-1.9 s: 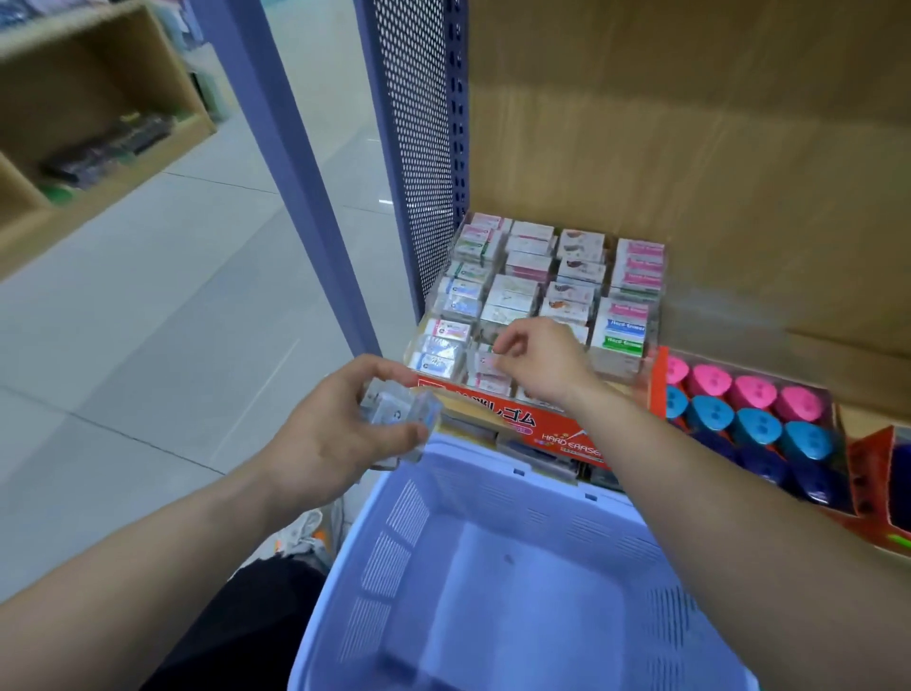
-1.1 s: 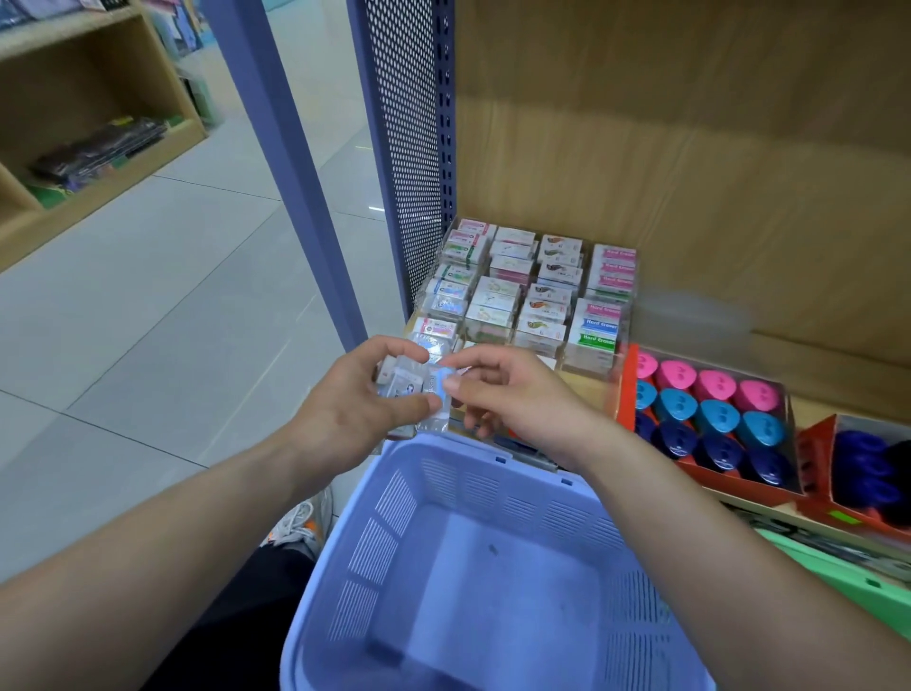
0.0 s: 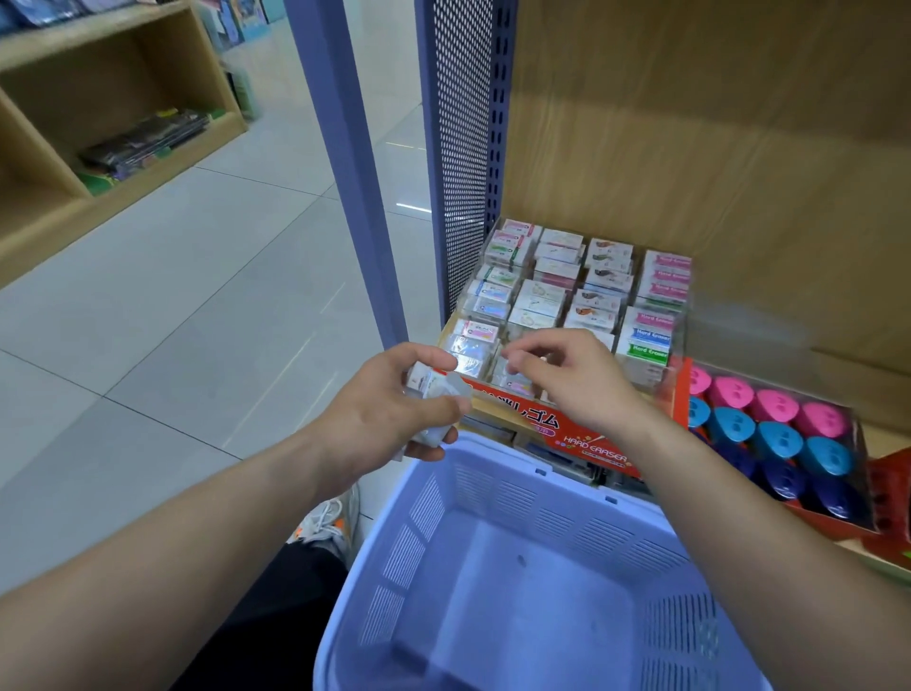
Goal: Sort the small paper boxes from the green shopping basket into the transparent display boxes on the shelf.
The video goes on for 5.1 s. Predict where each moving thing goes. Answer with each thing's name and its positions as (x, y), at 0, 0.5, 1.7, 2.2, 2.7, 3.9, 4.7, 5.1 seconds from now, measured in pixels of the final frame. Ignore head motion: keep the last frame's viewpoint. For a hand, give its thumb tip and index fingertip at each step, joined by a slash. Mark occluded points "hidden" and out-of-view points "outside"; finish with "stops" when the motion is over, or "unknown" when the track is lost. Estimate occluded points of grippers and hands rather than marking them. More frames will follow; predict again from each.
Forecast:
first bunch of small eraser boxes: (434, 392) (461, 388) (426, 383) (420, 395) (454, 371) (457, 388) (485, 389) (494, 395)
pale blue eraser box: hidden (505, 403) (520, 351) (519, 354) hidden hidden hidden hidden
white eraser box: hidden hidden hidden hidden (488, 391) (639, 370) (641, 383) (629, 415)
left hand: (469, 405)/(460, 368) (508, 391)/(491, 372) (448, 391)/(441, 374) (448, 402)/(443, 388) (496, 395)/(483, 370) (480, 413)/(482, 376) (501, 409)/(506, 389) (508, 416)/(508, 399)
right hand: (512, 351)/(499, 353) (522, 392)/(518, 385) (536, 345)/(530, 349) (530, 365)/(529, 333) (514, 366)/(491, 369) (651, 379)/(652, 364) (652, 383)/(658, 379) (641, 397)/(632, 409)

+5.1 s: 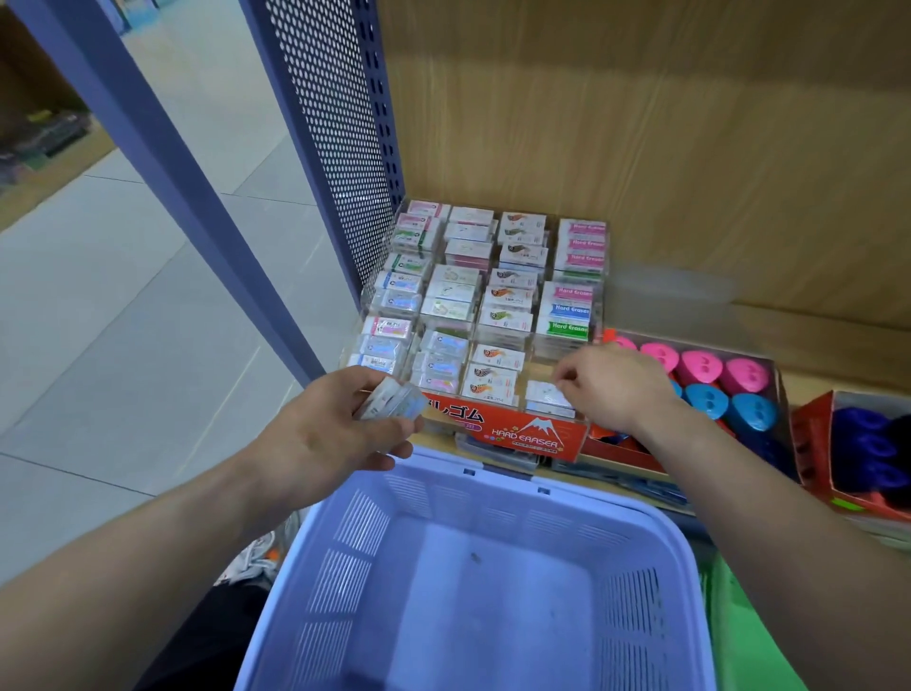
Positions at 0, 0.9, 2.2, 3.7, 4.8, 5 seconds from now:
pale blue eraser box: hidden (505, 397) (446, 349) (446, 349) hidden hidden
white eraser box with orange picture: hidden (463, 394) (399, 413) (516, 378) hidden hidden
left hand: (409, 424)/(409, 404) (498, 443)/(485, 376) (392, 425)/(387, 407) (592, 603)/(596, 545) outside outside
right hand: (566, 376)/(559, 389) (527, 388)/(525, 369) (424, 434)/(425, 404) (673, 498)/(663, 470) outside outside

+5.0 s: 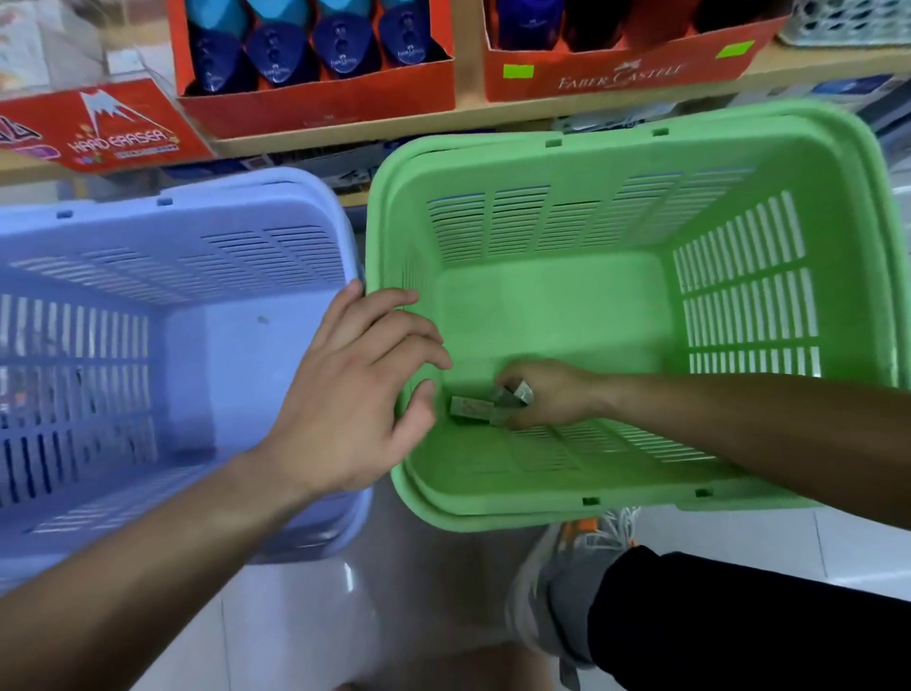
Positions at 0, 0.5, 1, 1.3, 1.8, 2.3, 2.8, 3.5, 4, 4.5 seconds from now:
second bunch of small eraser boxes: (498, 402) (495, 406) (474, 387) (472, 403) (486, 381) (492, 305) hidden outside outside outside
pale green eraser box: hidden hidden hidden hidden hidden hidden hidden (84, 207) (228, 292) (71, 217)
left hand: (431, 380)/(437, 360) (427, 385)/(435, 367) (428, 386)/(435, 371) (427, 389)/(435, 376) (426, 389)/(432, 374) (444, 287)/(413, 259) (49, 409)/(121, 356) outside outside outside
right hand: (503, 422)/(498, 394) (498, 432)/(511, 419) (477, 407)/(474, 386) (476, 423)/(478, 415) (487, 408)/(486, 390) (444, 362)/(459, 329) (106, 456)/(72, 360) outside (49, 237)/(129, 221) (38, 252)/(28, 154)

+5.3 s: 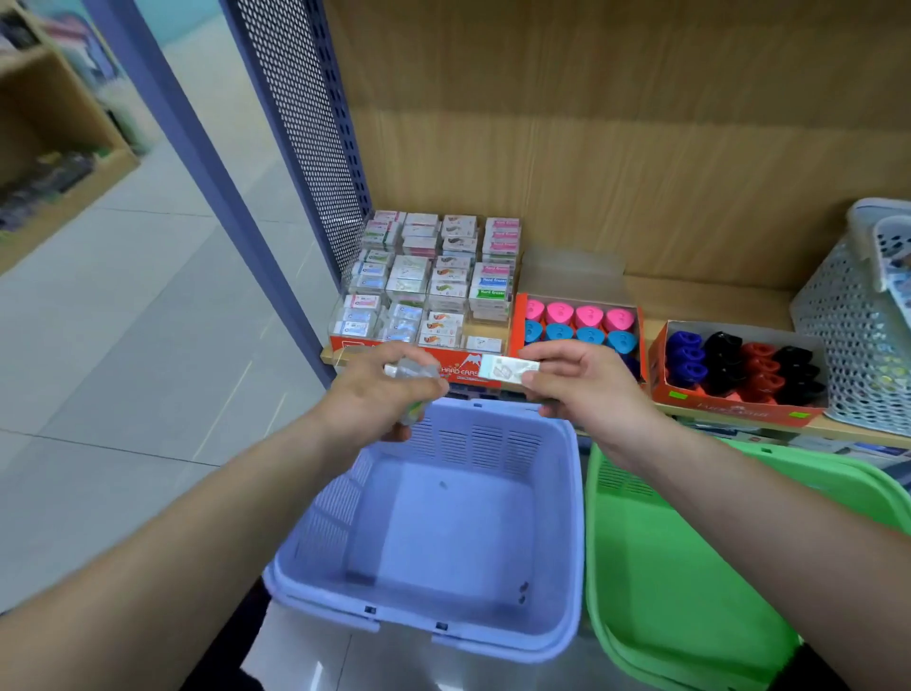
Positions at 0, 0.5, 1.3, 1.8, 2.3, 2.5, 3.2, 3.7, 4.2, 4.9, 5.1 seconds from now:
second bunch of small eraser boxes: (413, 379) (346, 334) (377, 333) (372, 322) (344, 337) (321, 350) (296, 332) (332, 337) (305, 364) (290, 339) (297, 332)
pale green eraser box: (508, 370) (488, 319) (474, 322) hidden hidden hidden hidden hidden hidden hidden hidden
pale blue eraser box with green stripe: hidden hidden hidden (412, 313) (440, 334) (439, 333) (387, 315) (391, 315) (394, 316) hidden hidden
pale lilac eraser box: hidden hidden hidden hidden hidden hidden hidden (356, 335) (438, 320) (401, 307) (400, 306)
pale green eraser box: hidden hidden hidden hidden hidden hidden (286, 328) (328, 335) (312, 362) (316, 341) (330, 335)
left hand: (451, 381)/(441, 369) (375, 339)/(366, 329) (408, 338)/(391, 320) (408, 322)/(398, 306) (367, 349)/(369, 326) (346, 361)/(346, 338) (318, 339)/(309, 319) (358, 347)/(353, 324) (326, 377)/(319, 366) (315, 353)/(311, 337) (321, 353)/(321, 331)
right hand: (523, 379)/(519, 359) (495, 318)/(496, 308) (485, 309)/(477, 308) (428, 305)/(424, 300) (437, 317)/(427, 321) (438, 324)/(438, 325) (397, 309)/(389, 303) (359, 325)/(357, 324) (441, 320)/(428, 308) (409, 302)/(409, 297) (379, 303)/(370, 306)

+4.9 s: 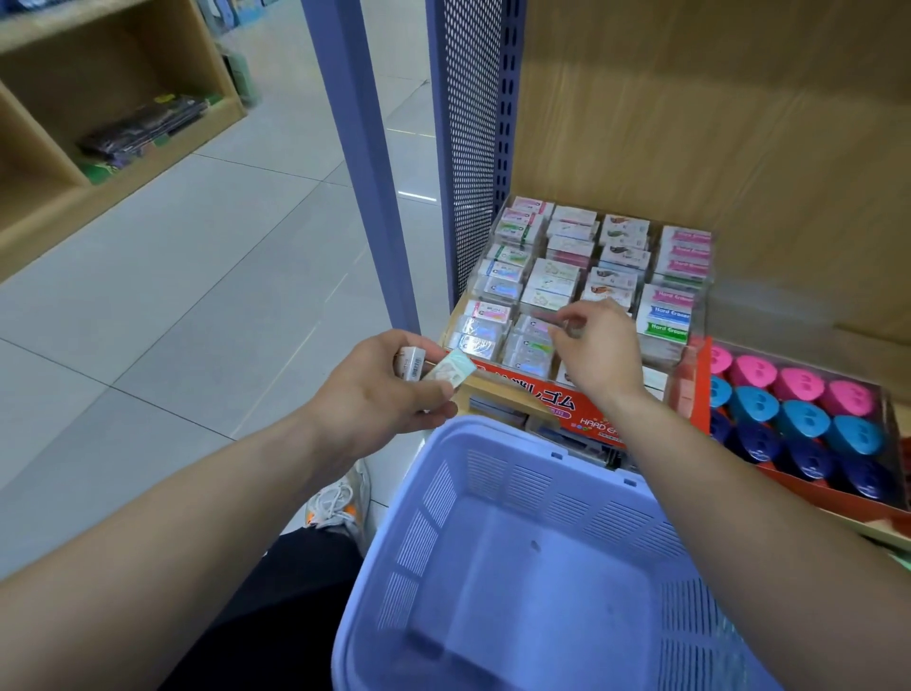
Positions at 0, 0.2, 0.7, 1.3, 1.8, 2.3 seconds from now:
pale green eraser box: (450, 372) (473, 369) (609, 397) (645, 394) (663, 394) hidden
white eraser box with brown picture: hidden hidden (470, 375) (535, 368) (576, 375) (580, 407)
left hand: (448, 391)/(443, 365) (458, 394)/(462, 362) (514, 400)/(498, 372) (539, 396)/(538, 367) (560, 402)/(574, 368) (539, 411)/(545, 384)
right hand: (554, 325)/(554, 318) (539, 331)/(523, 332) (605, 387)/(597, 372) (642, 397)/(647, 390) (675, 353)/(657, 354) (594, 414)/(597, 402)

